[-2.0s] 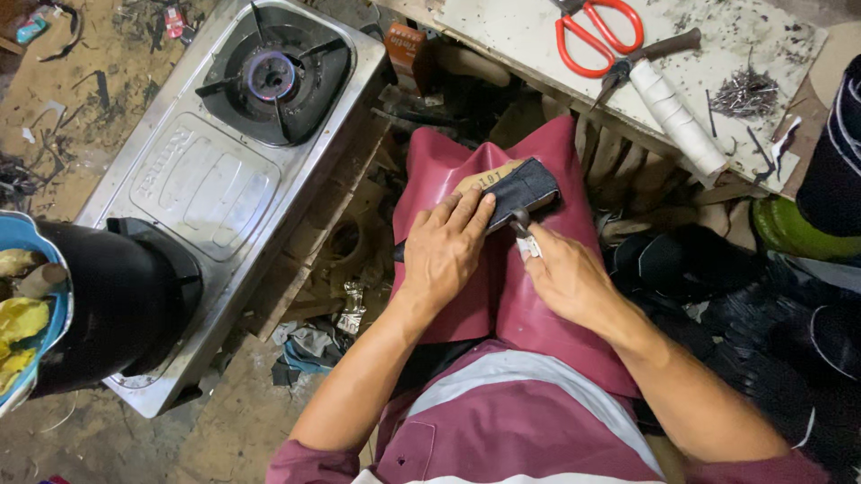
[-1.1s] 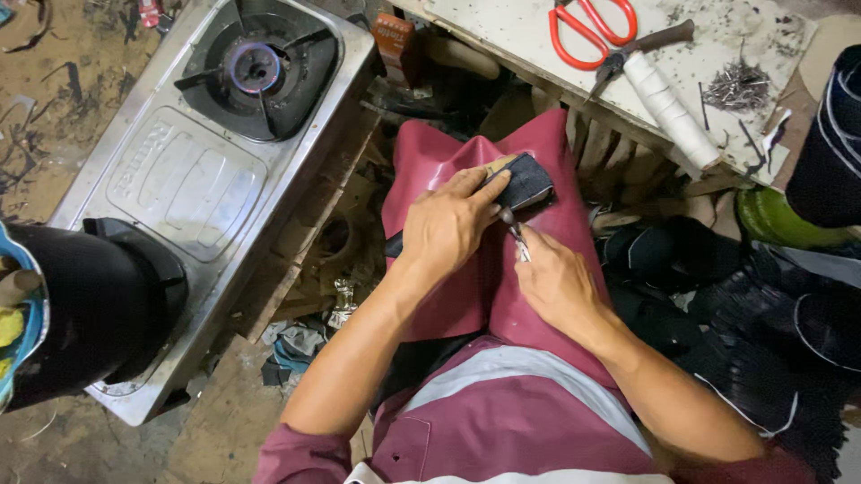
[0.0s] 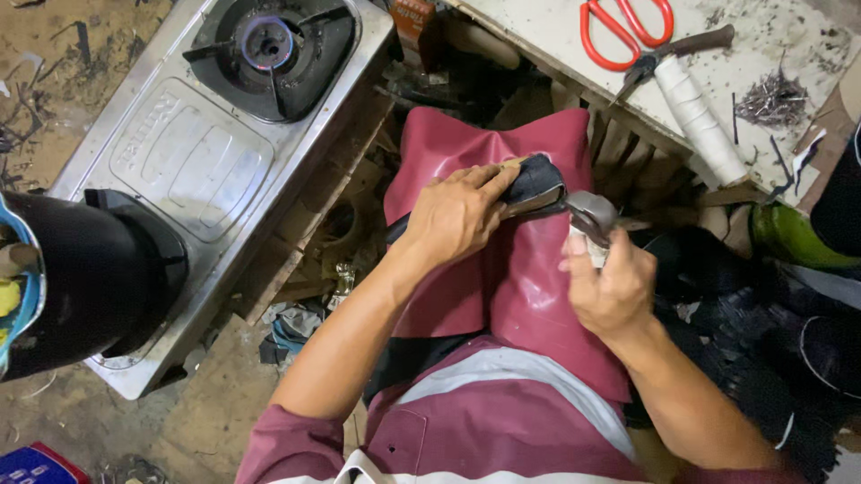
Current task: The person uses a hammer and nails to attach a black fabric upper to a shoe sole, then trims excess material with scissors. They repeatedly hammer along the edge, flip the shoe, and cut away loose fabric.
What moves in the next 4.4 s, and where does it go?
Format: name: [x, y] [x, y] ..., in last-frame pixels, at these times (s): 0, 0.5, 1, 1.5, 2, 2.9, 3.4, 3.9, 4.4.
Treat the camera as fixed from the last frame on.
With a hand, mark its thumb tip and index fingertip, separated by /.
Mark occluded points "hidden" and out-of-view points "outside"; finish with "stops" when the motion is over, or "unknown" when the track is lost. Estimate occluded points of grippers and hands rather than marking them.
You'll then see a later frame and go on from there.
black shoe on wooden last: [500, 192] [499, 190] [483, 198] [485, 195] [489, 193] [489, 189] [480, 189] [482, 185] [527, 223]
lasting pliers with white handles: [591, 234] [537, 242] [483, 269] [492, 260] [495, 254] [531, 225] [516, 248] [498, 256] [559, 299]
left hand: [502, 216]/[512, 169] [493, 214]/[503, 165] [436, 246]/[439, 207] [458, 231]/[467, 198] [472, 218]/[474, 185] [457, 230]/[467, 182] [447, 237]/[451, 174] [448, 239]/[453, 171] [548, 196]/[549, 104]
right hand: [560, 238]/[570, 223] [528, 252]/[544, 259] [491, 284]/[474, 268] [490, 275]/[478, 243] [502, 263]/[500, 251] [530, 236]/[542, 239] [495, 247]/[505, 238] [485, 265]/[500, 265] [552, 303]/[546, 316]

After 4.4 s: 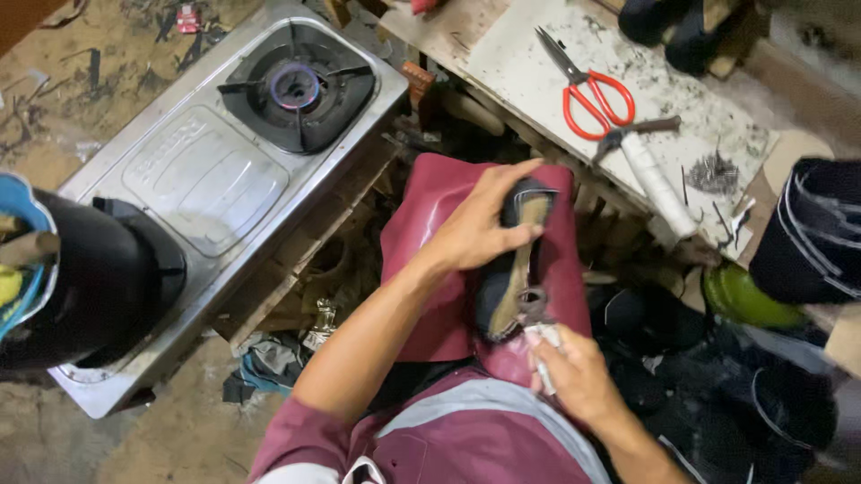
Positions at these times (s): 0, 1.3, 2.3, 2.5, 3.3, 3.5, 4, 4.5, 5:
black shoe on wooden last: [517, 261] [507, 342] [490, 329] [491, 325] [508, 324] [505, 322] [513, 328] stops
lasting pliers with white handles: [540, 335] [553, 344] [520, 314] [593, 360] [545, 300] [543, 306] [559, 306] [558, 320] [548, 322]
left hand: [535, 239]/[537, 165] [512, 276]/[528, 294] [491, 262]/[500, 272] [488, 259]/[499, 272] [521, 303]/[532, 248] [520, 278]/[530, 247] [535, 297]/[543, 253] [535, 290]/[540, 263] [526, 295]/[534, 269]
right hand: [534, 338]/[527, 352] [561, 362]/[552, 338] [519, 331]/[529, 330] [544, 333]/[541, 324] [574, 323]/[560, 276] [548, 326]/[549, 279] [572, 333]/[571, 287] [561, 337]/[564, 288] [552, 346]/[557, 295]

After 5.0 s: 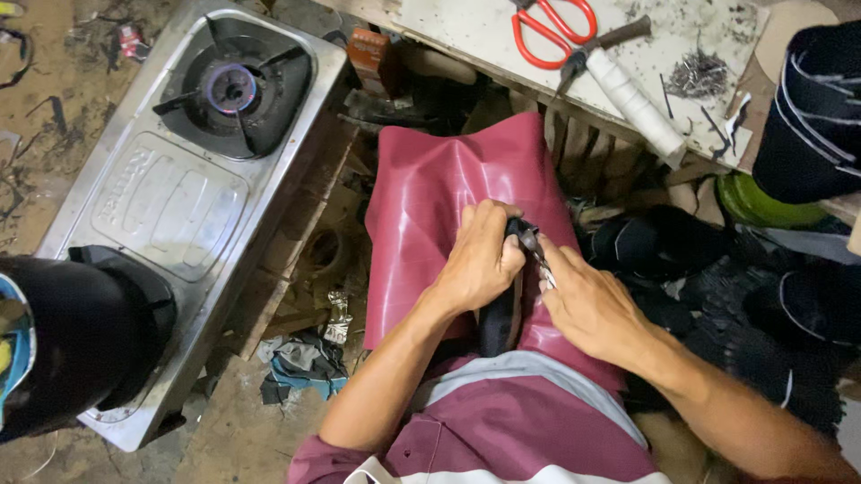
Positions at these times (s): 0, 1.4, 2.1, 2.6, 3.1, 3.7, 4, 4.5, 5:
black shoe on wooden last: [502, 288] [492, 292] [484, 281] [481, 277] [473, 275] [422, 227] [421, 227] [435, 230] [435, 236]
lasting pliers with white handles: [541, 268] [514, 275] [549, 279] [525, 270] [496, 260] [468, 254] [461, 255] [477, 270] [454, 279]
left hand: [511, 244]/[515, 215] [483, 264]/[499, 227] [456, 203]/[483, 214] [451, 196]/[480, 208] [436, 195]/[465, 204] [403, 242]/[399, 208] [399, 236]/[389, 202] [416, 249]/[408, 213] [418, 254]/[413, 225]
right hand: [549, 291]/[545, 238] [515, 282]/[528, 276] [512, 275]/[523, 274] [507, 276]/[518, 262] [491, 267]/[510, 265] [470, 263]/[456, 238] [478, 274]/[459, 227] [481, 283]/[462, 244] [461, 291]/[445, 244]

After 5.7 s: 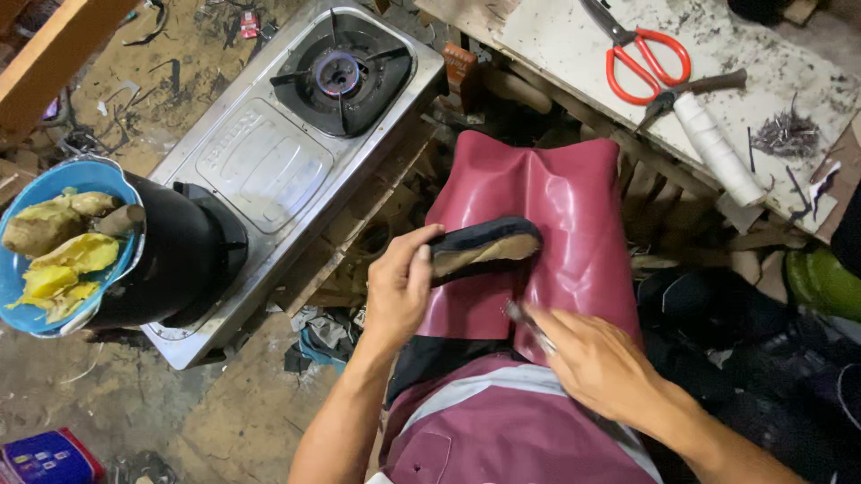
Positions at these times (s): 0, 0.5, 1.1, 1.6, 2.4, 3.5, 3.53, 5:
black shoe on wooden last: [474, 250] [530, 221] [527, 215] [528, 216] [517, 210] [524, 214] [526, 215] [529, 222]
lasting pliers with white handles: [538, 336] [552, 352] stops
hammer with white wrapped handle: [705, 134] [705, 134] [700, 118] [497, 247] [504, 237] [644, 204] [689, 215] [720, 240]
left hand: [430, 251]/[439, 228] [489, 256]/[478, 198] [490, 252]/[483, 206] [488, 253]/[466, 194] [482, 245]/[455, 190] [506, 238]/[508, 180] [506, 231]/[510, 179] [500, 231]/[513, 188]
right hand: [544, 351]/[530, 305] [596, 297]/[592, 259] [712, 147]/[729, 111] [510, 268]/[514, 223] [504, 267]/[506, 234] [615, 253]/[621, 209] [638, 261]/[646, 214] [673, 272]/[671, 251]

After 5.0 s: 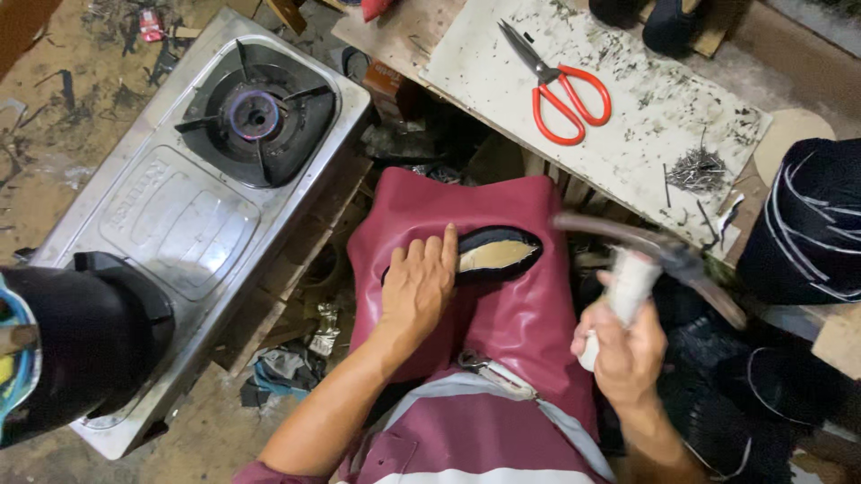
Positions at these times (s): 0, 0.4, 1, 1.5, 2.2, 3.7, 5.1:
black shoe on wooden last: [465, 257] [465, 259] [432, 230] [433, 215] [402, 227] [405, 292] [404, 249]
hammer with white wrapped handle: [632, 281] [720, 324] [608, 310] [527, 364] [499, 320] [552, 148] [552, 148]
left hand: [439, 267]/[448, 224] [439, 269]/[447, 224] [425, 250]/[441, 219] [415, 218]/[456, 219] [357, 206]/[425, 206] [382, 291]/[428, 297] [370, 234]/[425, 239]
right hand: [596, 305]/[595, 281] [650, 335]/[646, 300] [574, 321]/[583, 296] [498, 370]/[505, 359] [502, 333]/[512, 300] [563, 120]/[580, 102] [528, 128]/[530, 110]

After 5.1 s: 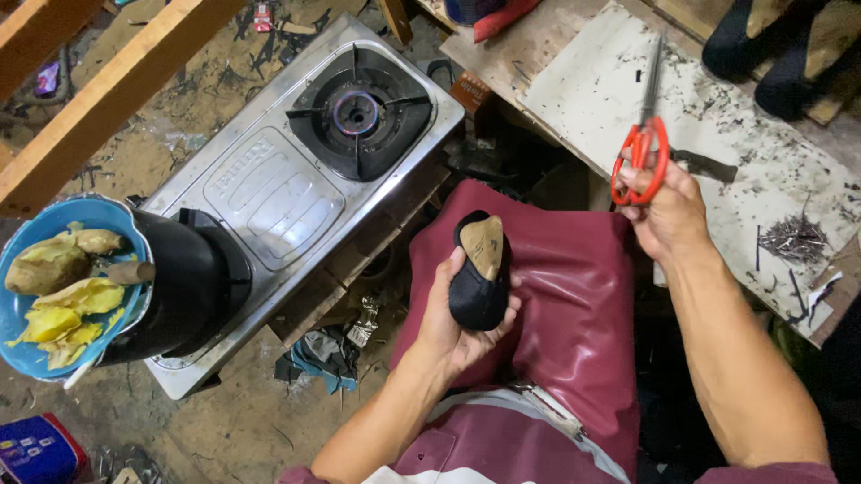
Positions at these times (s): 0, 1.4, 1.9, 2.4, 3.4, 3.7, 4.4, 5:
red-handled scissors: [644, 137] [514, 341] [565, 290] [578, 298] [594, 306] [607, 310] [594, 311] [661, 163]
left hand: [451, 249]/[502, 263] [480, 244]/[518, 253] [450, 243]/[496, 257] [459, 245]/[504, 260] [467, 250]/[508, 262] [464, 251]/[501, 255] [459, 250]/[486, 244] [442, 246]/[500, 249]
right hand: [622, 174]/[627, 156] [552, 296]/[550, 288] [548, 326]/[577, 273] [568, 319]/[607, 274] [588, 328]/[631, 294] [609, 332]/[648, 300] [596, 330]/[631, 290] [660, 193]/[701, 189]

